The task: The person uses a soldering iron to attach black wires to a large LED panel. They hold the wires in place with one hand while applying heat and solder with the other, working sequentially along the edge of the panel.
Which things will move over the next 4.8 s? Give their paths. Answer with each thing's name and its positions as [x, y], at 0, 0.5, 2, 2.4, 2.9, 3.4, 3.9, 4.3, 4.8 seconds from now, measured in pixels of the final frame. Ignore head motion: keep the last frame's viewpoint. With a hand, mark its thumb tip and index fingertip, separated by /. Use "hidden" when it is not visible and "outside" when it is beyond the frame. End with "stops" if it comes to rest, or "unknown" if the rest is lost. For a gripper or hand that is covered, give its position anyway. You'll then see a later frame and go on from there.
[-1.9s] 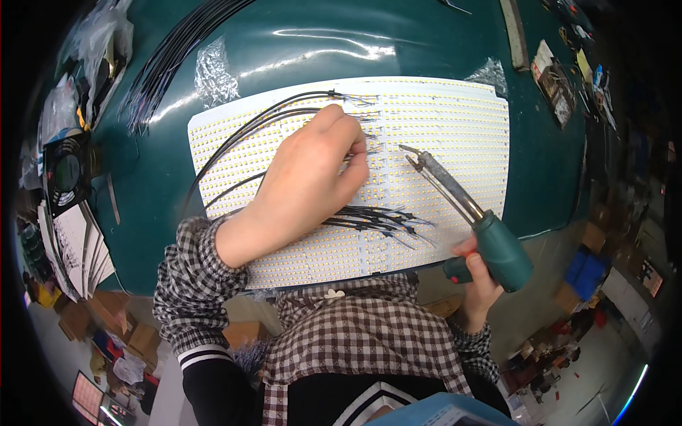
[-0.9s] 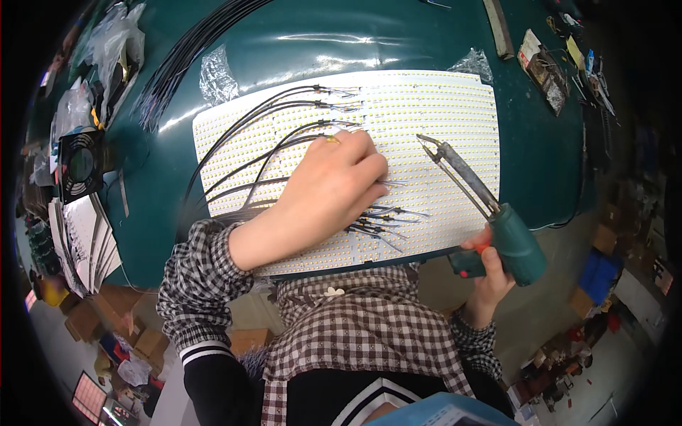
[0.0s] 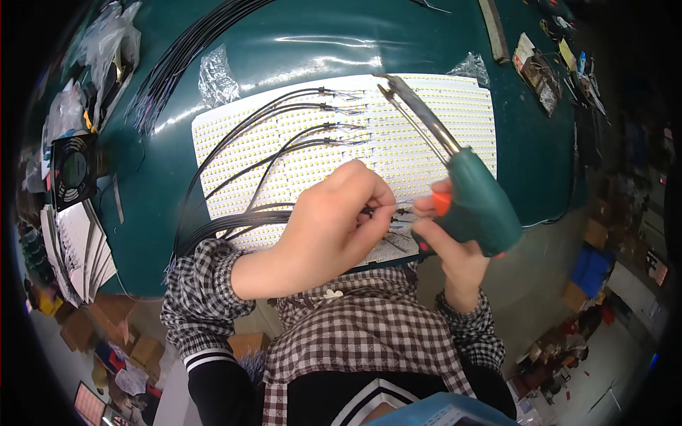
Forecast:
green soldering gun: [460, 165] [456, 162] [494, 216] [467, 173] [473, 167] [492, 223] [476, 232] [475, 231] [468, 233]
black wire with stripped leads: [261, 207] [268, 203] [239, 191] [267, 209] [262, 216] [239, 193] stops
left hand: [386, 212]/[383, 204] [396, 221]/[391, 217] [353, 166]/[352, 163] [392, 229]/[397, 226] [387, 233]/[389, 228] [355, 164]/[350, 161] [353, 164]/[348, 160] [354, 167]/[350, 161] [359, 169]/[351, 165]
right hand: [418, 220]/[444, 178] [410, 211]/[429, 178] [467, 250]/[474, 221] [418, 228]/[438, 190] [426, 232]/[448, 185] [476, 259]/[476, 225] [456, 264]/[460, 237] [456, 264]/[459, 238] [443, 265]/[455, 241]

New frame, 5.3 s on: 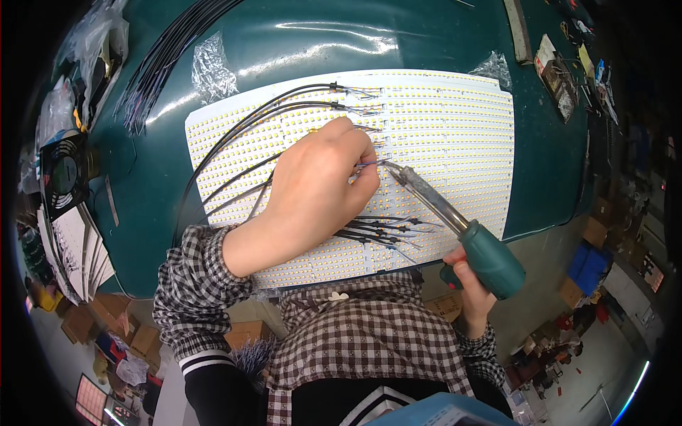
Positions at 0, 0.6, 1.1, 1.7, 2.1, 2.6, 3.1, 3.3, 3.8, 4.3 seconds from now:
green soldering gun: [473, 233] [479, 233] [491, 228] [496, 226] [494, 228] [490, 231] [492, 232] [491, 232] [491, 233] [486, 236]
right hand: [445, 265]/[464, 238] [456, 264]/[460, 245] [473, 259]/[469, 241] [476, 257]/[476, 234] [477, 258]/[476, 232] [472, 261]/[470, 234] [473, 262]/[472, 234] [473, 262]/[473, 233] [472, 263]/[473, 235] [466, 267]/[468, 237]

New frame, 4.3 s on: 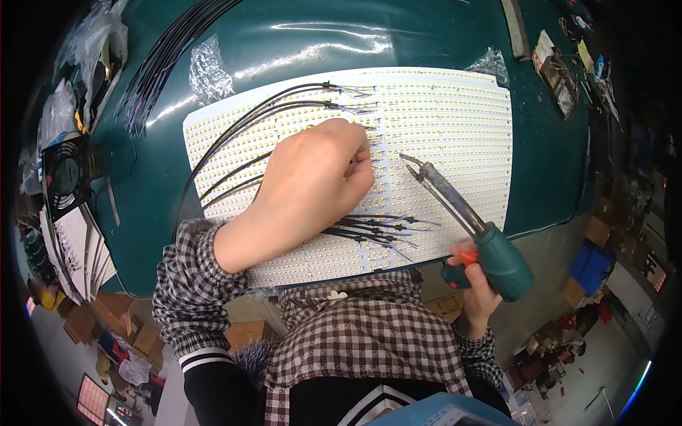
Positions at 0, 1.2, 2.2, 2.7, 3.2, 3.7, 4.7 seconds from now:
green soldering gun: [487, 235] [470, 233] [506, 232] [505, 230] [500, 227] [496, 228] [476, 238]
black wire with stripped leads: hidden hidden [252, 215] [233, 215] [244, 206] [243, 214] [247, 210]
left hand: [358, 162]/[354, 157] [360, 161]/[354, 158] [355, 220]/[355, 212] [334, 199]/[332, 187] [356, 187]/[352, 182] [354, 179]/[349, 176] [359, 175]/[354, 174]
right hand: [467, 266]/[469, 236] [441, 264]/[458, 242] [490, 260]/[486, 235] [487, 258]/[488, 227] [483, 257]/[484, 226] [480, 258]/[480, 228] [456, 266]/[461, 238]

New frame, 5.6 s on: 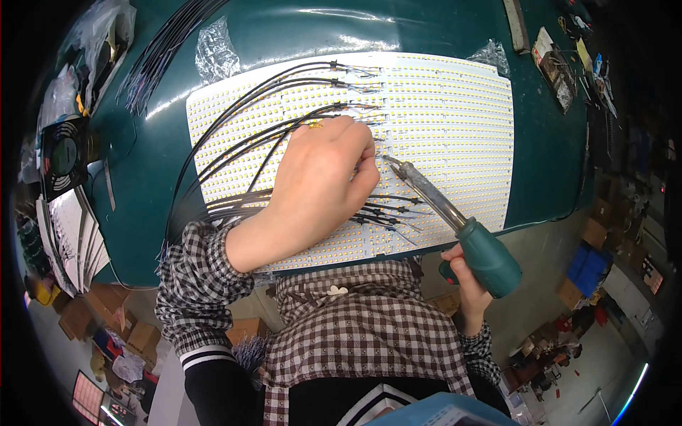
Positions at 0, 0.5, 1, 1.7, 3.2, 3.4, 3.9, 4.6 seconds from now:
green soldering gun: [470, 230] [468, 230] [481, 230] [475, 233] [471, 232] [476, 232] [512, 231] [510, 229]
black wire with stripped leads: [247, 194] [247, 193] [246, 194] [246, 185] hidden [246, 185] [242, 178] [242, 178]
right hand: [440, 261]/[462, 233] [438, 261]/[459, 235] [462, 257]/[462, 236] [445, 262]/[467, 233] [443, 260]/[459, 238] [454, 259]/[463, 238] [494, 260]/[494, 230] [494, 259]/[493, 237]

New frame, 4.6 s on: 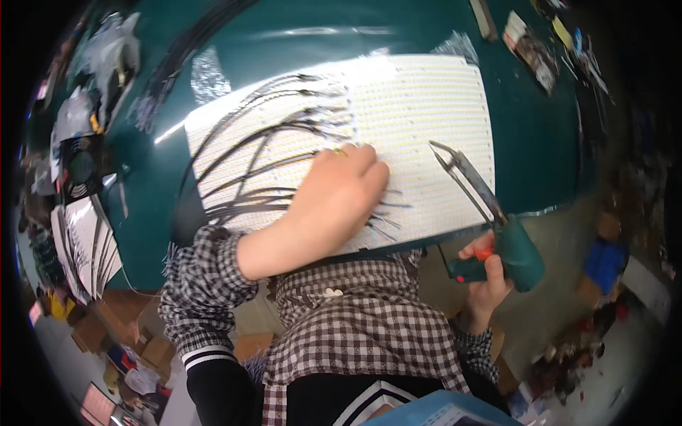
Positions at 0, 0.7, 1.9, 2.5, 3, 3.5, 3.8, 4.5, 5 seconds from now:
green soldering gun: [506, 226] [486, 215] [490, 232] [469, 250] [459, 251] [456, 250] [455, 251] [472, 243] [465, 248]
black wire with stripped leads: [256, 191] [234, 209] [239, 198] stops
left hand: [376, 198]/[377, 189] [344, 181]/[339, 172] [341, 184]/[335, 181] stops
right hand: [490, 258]/[489, 236] [470, 240]/[469, 230] [475, 263]/[475, 232] [439, 280]/[451, 259] [429, 280]/[443, 259] [427, 280]/[442, 258] [428, 278]/[441, 262] [453, 273]/[456, 245] [435, 279]/[449, 258]

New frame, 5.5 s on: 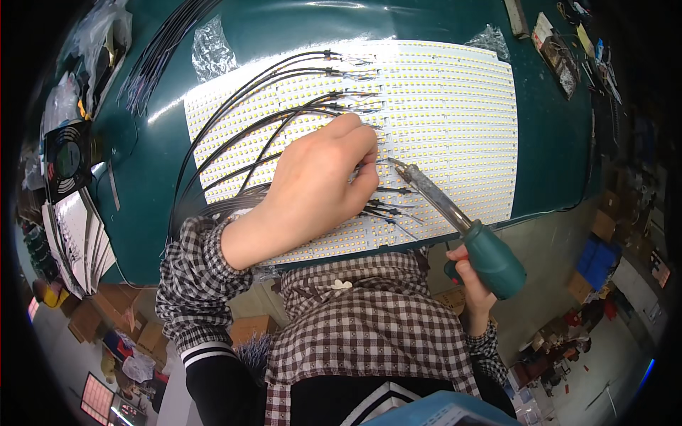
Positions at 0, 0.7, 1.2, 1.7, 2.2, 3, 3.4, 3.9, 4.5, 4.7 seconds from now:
green soldering gun: [475, 233] [472, 232] [487, 232] [517, 234] [514, 233] [507, 232] [489, 238] [473, 242] stops
black wire with stripped leads: hidden hidden hidden [267, 183] [268, 184] [251, 190] stops
left hand: [367, 167]/[363, 162] [364, 165]/[363, 161] [367, 167]/[361, 162] [369, 191]/[374, 186] [386, 179]/[390, 171] [357, 173]/[353, 170] [360, 174]/[356, 172] [361, 178]/[356, 176] unknown
right hand: [446, 262]/[461, 238] [445, 261]/[460, 240] [466, 260]/[467, 242] [501, 260]/[502, 230] [496, 260]/[498, 229] [488, 262]/[491, 228] [465, 269]/[472, 243] [444, 267]/[455, 251] stops

